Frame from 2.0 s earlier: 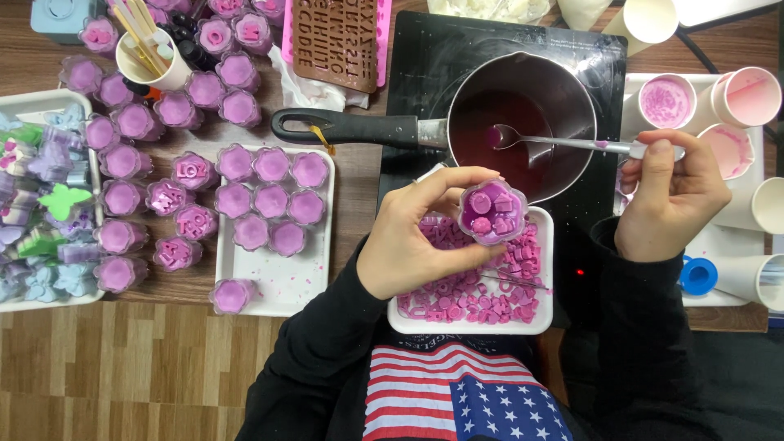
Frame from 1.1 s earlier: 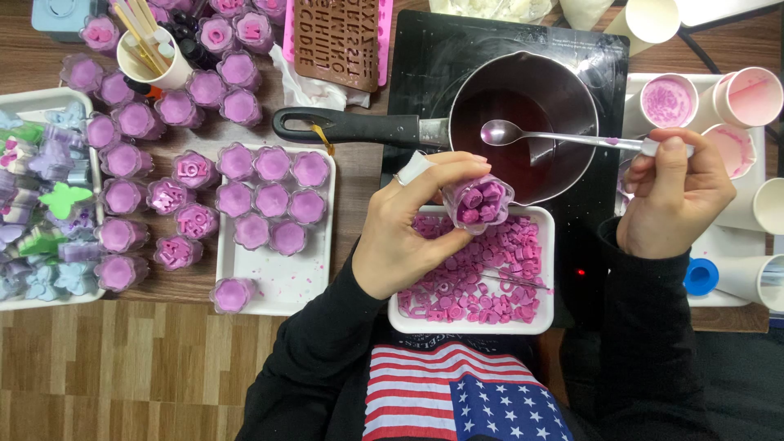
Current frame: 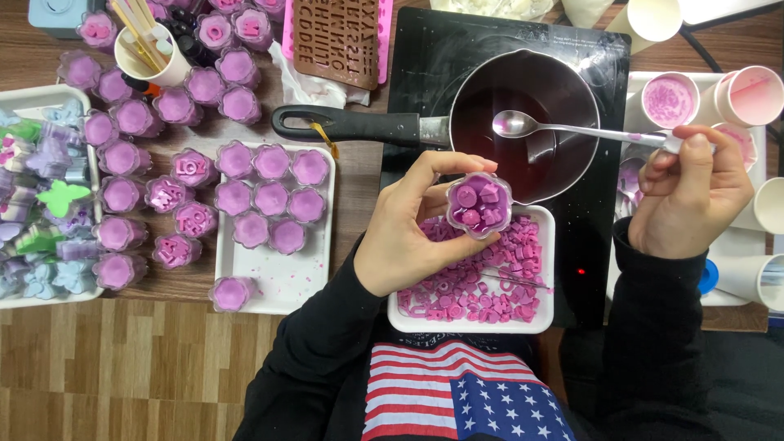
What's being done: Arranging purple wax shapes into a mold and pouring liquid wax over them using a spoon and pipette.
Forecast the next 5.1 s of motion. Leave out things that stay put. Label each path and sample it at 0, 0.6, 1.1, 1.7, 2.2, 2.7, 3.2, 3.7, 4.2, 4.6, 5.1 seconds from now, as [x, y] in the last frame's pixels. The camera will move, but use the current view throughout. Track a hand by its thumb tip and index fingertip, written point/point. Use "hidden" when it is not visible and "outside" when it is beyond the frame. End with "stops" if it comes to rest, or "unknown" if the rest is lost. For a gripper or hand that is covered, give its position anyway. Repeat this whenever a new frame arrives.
flower-shaped candle cup with several wax shapes: [479, 205] [485, 214] [483, 205] [478, 180] [477, 180] [476, 180] [482, 192] [478, 201] [480, 193] [485, 182] [488, 180]
long metal spoon with taped handle: [593, 132] [594, 132] [604, 131] [638, 168] [626, 204] [608, 228] [679, 177] [601, 141] [586, 140] [639, 133] [653, 150]
left hand: [496, 238]/[481, 170] [498, 261]/[486, 185] [494, 243]/[481, 170] [497, 215]/[471, 147] [495, 214]/[466, 150] [492, 215]/[466, 149] [495, 235]/[475, 162] [488, 229]/[475, 163] [492, 231]/[473, 160] [498, 222]/[478, 153] [503, 218]/[482, 149]
right hand: [691, 142]/[674, 149] [693, 143]/[676, 151] [704, 143]/[684, 149] [774, 191]/[744, 197] [783, 264]/[756, 254] [709, 300]/[724, 322] outside/[768, 263] [687, 151]/[671, 151] [669, 143]/[652, 147] [758, 160]/[734, 165] [783, 182]/[759, 185]

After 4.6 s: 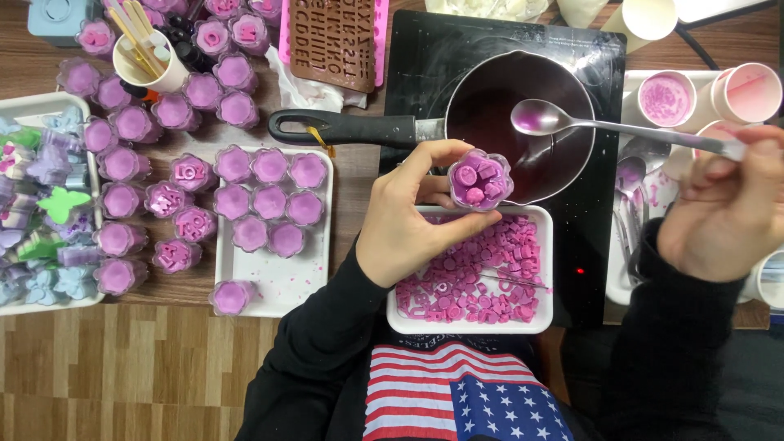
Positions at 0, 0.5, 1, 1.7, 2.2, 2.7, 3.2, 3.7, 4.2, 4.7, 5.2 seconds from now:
long metal spoon with taped handle: [635, 130] [650, 146] [644, 174] [636, 200] [623, 214] [612, 231] [660, 183] [600, 146] [572, 150] [587, 139] [638, 157]
right hand: [754, 154]/[730, 159] [779, 176]/[755, 180] outside/[750, 226] outside/[744, 278] outside/[748, 280] [733, 293]/[715, 309] [737, 236]/[725, 251] [692, 152]/[674, 153] [650, 147]/[633, 149] [682, 144]/[666, 151] [772, 177]/[748, 185]

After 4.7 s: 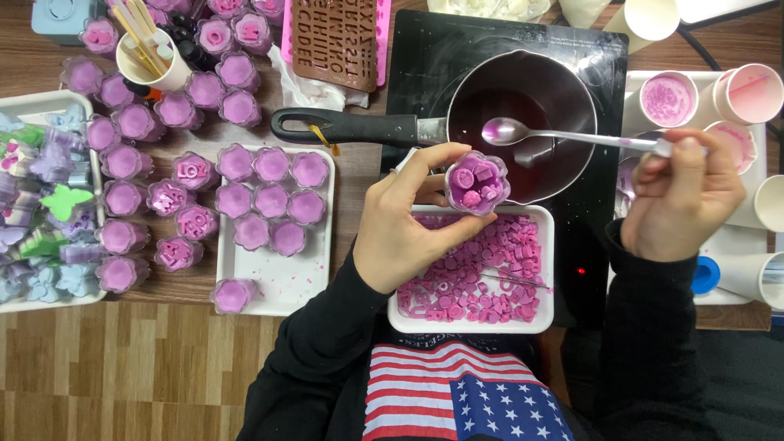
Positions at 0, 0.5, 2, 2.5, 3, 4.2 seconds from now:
flower-shaped candle cup with several wax shapes: [477, 184] [483, 184] [489, 190] [486, 194] [485, 198] [486, 203]
long metal spoon with taped handle: [588, 138] [640, 156] [648, 182] [645, 131] [594, 143] [590, 140]
left hand: [491, 220]/[469, 148] [492, 224]/[481, 147] [497, 233]/[485, 156] [497, 235]/[483, 158] [498, 238]/[484, 161] [488, 235]/[483, 162]
right hand: [684, 144]/[667, 151] [774, 177]/[750, 184] outside/[757, 253] outside/[754, 177] [682, 144]/[665, 148] [674, 144]/[659, 146]

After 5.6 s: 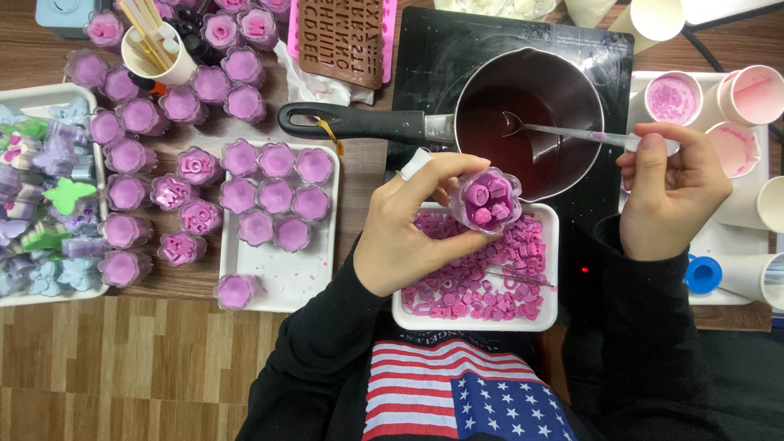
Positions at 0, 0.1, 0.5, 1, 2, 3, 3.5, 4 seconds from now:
flower-shaped candle cup with several wax shapes: [486, 201] [487, 201] [486, 202] [490, 214] [492, 220] [493, 215] [472, 204] [438, 230]
long metal spoon with taped handle: [586, 135] [586, 135] [586, 133] [585, 132] [584, 133] [578, 132] [553, 128] [553, 128]
left hand: [489, 236]/[485, 163] [492, 238]/[484, 164] [496, 244]/[483, 166] [499, 263]/[489, 180] [494, 270]/[497, 190] [496, 254]/[498, 175] [477, 236]/[473, 165] [445, 260]/[434, 190]
right hand: [651, 138]/[639, 137] [649, 139]/[638, 138] [645, 139]/[637, 137] [643, 139]/[636, 136] [643, 139]/[636, 137] [634, 139]/[634, 133] [636, 157]/[660, 141] [462, 272]/[469, 201]

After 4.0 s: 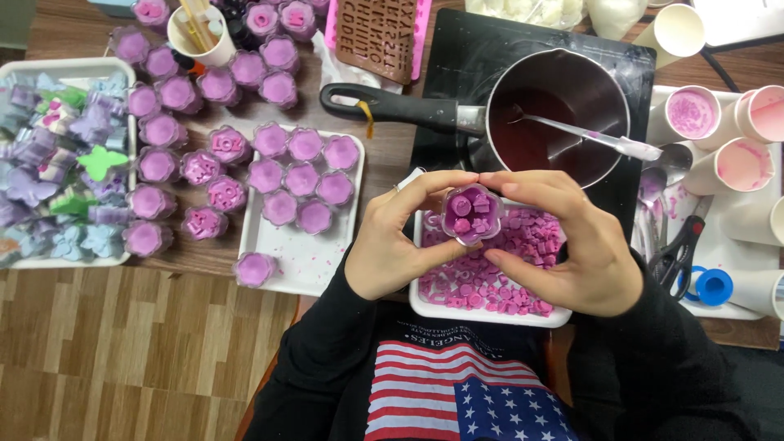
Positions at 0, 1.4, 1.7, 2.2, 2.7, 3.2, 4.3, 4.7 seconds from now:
flower-shaped candle cup with several wax shapes: [472, 213] [254, 296] [205, 301] [198, 283] [212, 261] [231, 249] [182, 251] [182, 251]
flower-shaped cup of smooth purple wax: [255, 269] [255, 269] [255, 269] [255, 269] [255, 269] [255, 269] [397, 292] [414, 258]
left hand: [474, 244]/[470, 175] [282, 310]/[237, 270] [242, 311]/[190, 279] [226, 291]/[181, 273] [241, 270]/[202, 249] [255, 258]/[216, 239] [400, 312]/[382, 255] [424, 286]/[402, 228]
right hand: [490, 255]/[508, 182] [273, 321]/[223, 255] [230, 327]/[180, 265] [247, 313]/[200, 254] [277, 298]/[222, 256] [286, 288]/[231, 243] [398, 330]/[403, 254] [503, 286]/[509, 259]

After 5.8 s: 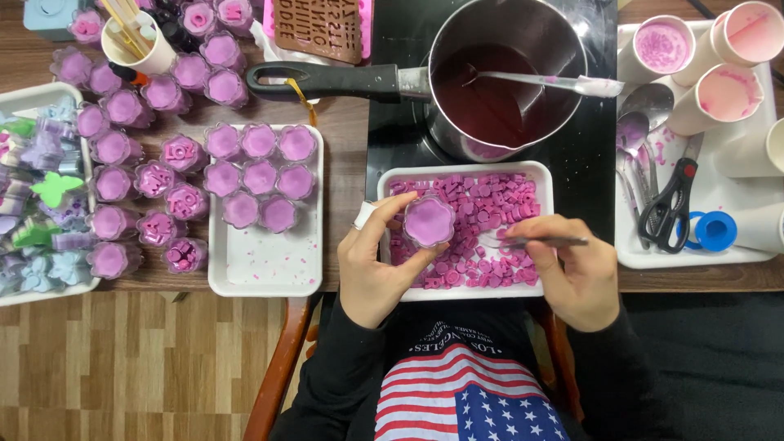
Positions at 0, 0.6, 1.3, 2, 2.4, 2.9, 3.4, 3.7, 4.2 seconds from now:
flower-shaped cup of smooth purple wax: [429, 223] [436, 225] [465, 247] [466, 254] [468, 256] [466, 255] [440, 237] [431, 231] [430, 232]
metal tweezers: [539, 243] [514, 263] [525, 236] [535, 271] [527, 266] [521, 264] [542, 227] [525, 241] [527, 228]
small pink wax piece: hidden hidden [459, 245] [460, 249] [457, 249] [458, 244] [430, 228] [420, 223] [420, 224]
left hand: [444, 249]/[413, 194] [447, 247]/[417, 195] [466, 269]/[452, 217] [471, 278]/[453, 222] [473, 280]/[456, 224] [471, 278]/[454, 222] [448, 262]/[424, 208] [439, 255]/[412, 203] [441, 256]/[413, 205]
right hand: [528, 245]/[527, 232] [496, 253]/[499, 248] [522, 239]/[519, 226] [518, 258]/[526, 254] [510, 258]/[520, 252] [499, 259]/[509, 253] [532, 223]/[533, 217] [500, 240]/[500, 234] [506, 230]/[505, 222]

